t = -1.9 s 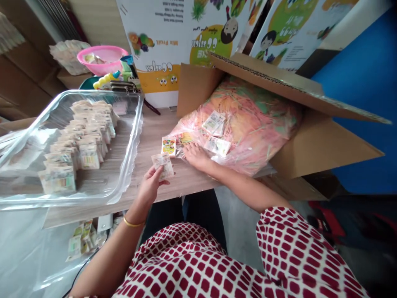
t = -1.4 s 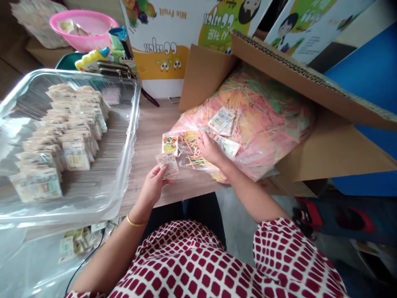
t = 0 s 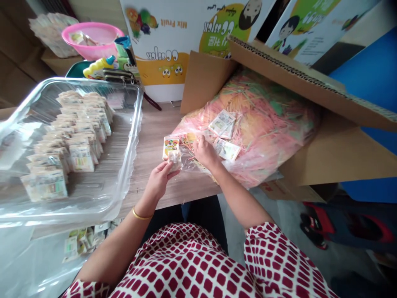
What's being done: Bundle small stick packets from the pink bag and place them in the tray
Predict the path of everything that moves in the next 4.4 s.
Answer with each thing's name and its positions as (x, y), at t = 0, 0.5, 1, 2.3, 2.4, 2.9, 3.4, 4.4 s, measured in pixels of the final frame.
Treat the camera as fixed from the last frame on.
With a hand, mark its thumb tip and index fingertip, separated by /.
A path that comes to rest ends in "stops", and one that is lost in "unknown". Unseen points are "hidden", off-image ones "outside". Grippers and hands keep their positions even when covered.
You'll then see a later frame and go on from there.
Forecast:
small clear printed packet: (174, 160) (181, 157) (185, 157) (188, 162) (188, 161) (180, 160) (168, 155) (168, 155)
left hand: (174, 161)/(178, 161) (180, 160)/(180, 160) (181, 161)/(185, 159) (185, 159)/(189, 160) (185, 160)/(190, 158) (175, 170)/(173, 162) (182, 183)/(176, 165) (179, 169)/(182, 166)
right hand: (196, 141)/(196, 138) (184, 155)/(184, 150) (194, 144)/(194, 155) (190, 143)/(179, 146) (193, 141)/(181, 142) (181, 158)/(182, 160) (196, 134)/(196, 136) (198, 155)/(194, 156)

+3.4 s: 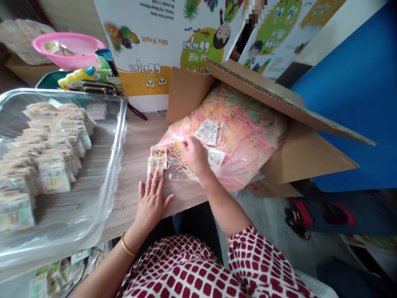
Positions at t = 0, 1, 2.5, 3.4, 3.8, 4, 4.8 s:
small clear printed packet: hidden (167, 182) (159, 178) (169, 166) (172, 165) (175, 166) (173, 170)
left hand: (172, 193)/(165, 175) (168, 180)/(171, 176) (158, 177)/(163, 175) (169, 170)/(169, 170) (167, 170)/(170, 169) (169, 171)/(172, 169) (170, 169)/(174, 167)
right hand: (182, 143)/(183, 145) (186, 163)/(183, 164) (182, 164)/(179, 164) (173, 166)/(172, 161) (184, 146)/(185, 161) (191, 138)/(186, 157) (176, 154)/(164, 154)

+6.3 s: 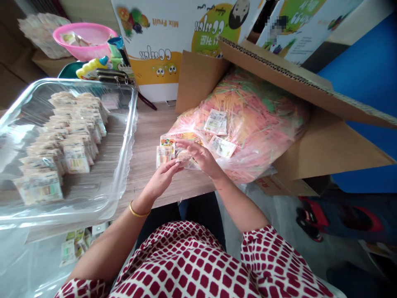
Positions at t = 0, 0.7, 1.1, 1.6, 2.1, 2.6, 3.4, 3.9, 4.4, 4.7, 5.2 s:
small clear printed packet: (184, 157) (177, 165) (166, 156) (156, 157) stops
small clear printed packet: hidden hidden hidden (216, 121) (190, 143) (168, 169) (164, 166) (166, 163) (174, 153) (175, 150) (169, 154)
left hand: (182, 163)/(187, 162) (184, 170)/(184, 165) (169, 182)/(169, 171) (176, 183)/(172, 168) (170, 168)/(163, 150) (170, 171)/(173, 171) (164, 166)/(168, 163) (164, 164)/(170, 162) (176, 154)/(176, 156) (176, 151)/(175, 153) (170, 155)/(173, 154)
right hand: (188, 147)/(175, 141) (178, 159)/(173, 152) (163, 159)/(163, 158) (224, 119)/(229, 118) (198, 142)/(196, 149) (197, 147)/(194, 144) (181, 143)/(186, 142) (190, 141)/(190, 142) (188, 139)/(189, 143) (189, 145)/(187, 145) (190, 150)/(194, 146)

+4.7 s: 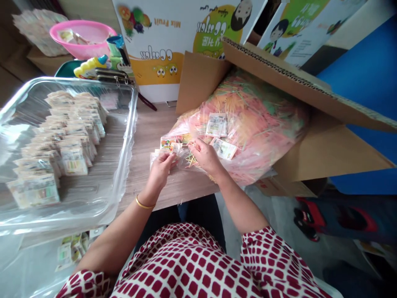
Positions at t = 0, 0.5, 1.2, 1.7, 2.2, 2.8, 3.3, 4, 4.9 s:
small clear printed packet: (176, 152) (170, 156) (168, 155) (176, 157) (183, 157) (182, 157) (182, 157) (184, 161) (172, 164)
left hand: (177, 153)/(176, 155) (171, 157)/(174, 156) (169, 158)/(170, 158) (176, 160)/(176, 159) (178, 161)/(180, 160) (178, 159)/(181, 158) (178, 158)/(182, 156) (183, 164)/(186, 162) (175, 169)/(177, 161)
right hand: (190, 147)/(188, 147) (190, 151)/(194, 147) (184, 143)/(186, 142) (179, 157)/(181, 157) (212, 115)/(203, 136) (185, 139)/(173, 147) (187, 139)/(173, 139) (197, 131)/(182, 132) (191, 142)/(182, 139)

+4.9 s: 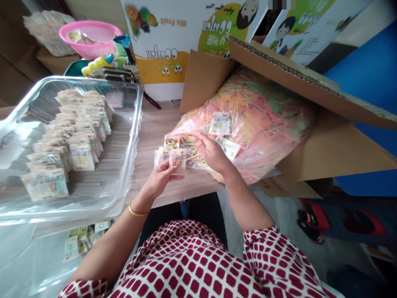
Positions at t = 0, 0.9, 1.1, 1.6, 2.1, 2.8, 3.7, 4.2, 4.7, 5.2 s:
small clear printed packet: (177, 161) (178, 161) (176, 166) (163, 161) (163, 161) (163, 161) (164, 160) (163, 163) (162, 163) (165, 162)
left hand: (180, 165)/(182, 158) (180, 169)/(182, 161) (180, 175)/(182, 171) (169, 187)/(171, 176) (183, 186)/(185, 195) (173, 172)/(177, 166) (169, 170)/(158, 161) (164, 170)/(159, 165) (157, 163)/(157, 163) (149, 167)/(150, 163)
right hand: (196, 140)/(187, 137) (183, 157)/(180, 154) (179, 164)/(181, 164) (174, 146)/(172, 151) (184, 154)/(174, 165) (170, 174)/(170, 174) (172, 144)/(173, 149) (164, 155)/(169, 162) (163, 150)/(164, 150) (169, 158)/(169, 161)

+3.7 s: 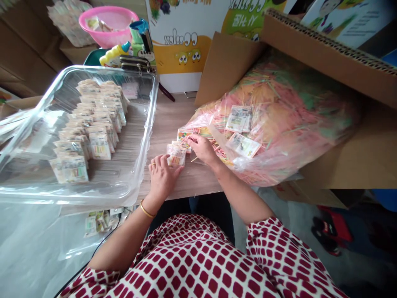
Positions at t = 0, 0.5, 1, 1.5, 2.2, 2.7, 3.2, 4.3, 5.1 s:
small clear printed packet: hidden hidden hidden hidden (238, 117) (249, 114) (268, 110) (183, 166) (190, 156)
left hand: (181, 165)/(170, 155) (176, 165)/(170, 160) (170, 157)/(169, 158) (161, 161)/(162, 157) (184, 177)/(187, 168) (181, 177)/(186, 169) (186, 169)/(189, 159) (180, 163)/(180, 164) (190, 156)/(192, 154)
right hand: (185, 139)/(185, 144) (177, 150)/(181, 157) (176, 145)/(177, 145) (181, 153)/(181, 157) (243, 119)/(252, 116) (251, 118)/(266, 116) (261, 119)/(257, 128) (199, 129)/(199, 130) (205, 139)/(200, 135)

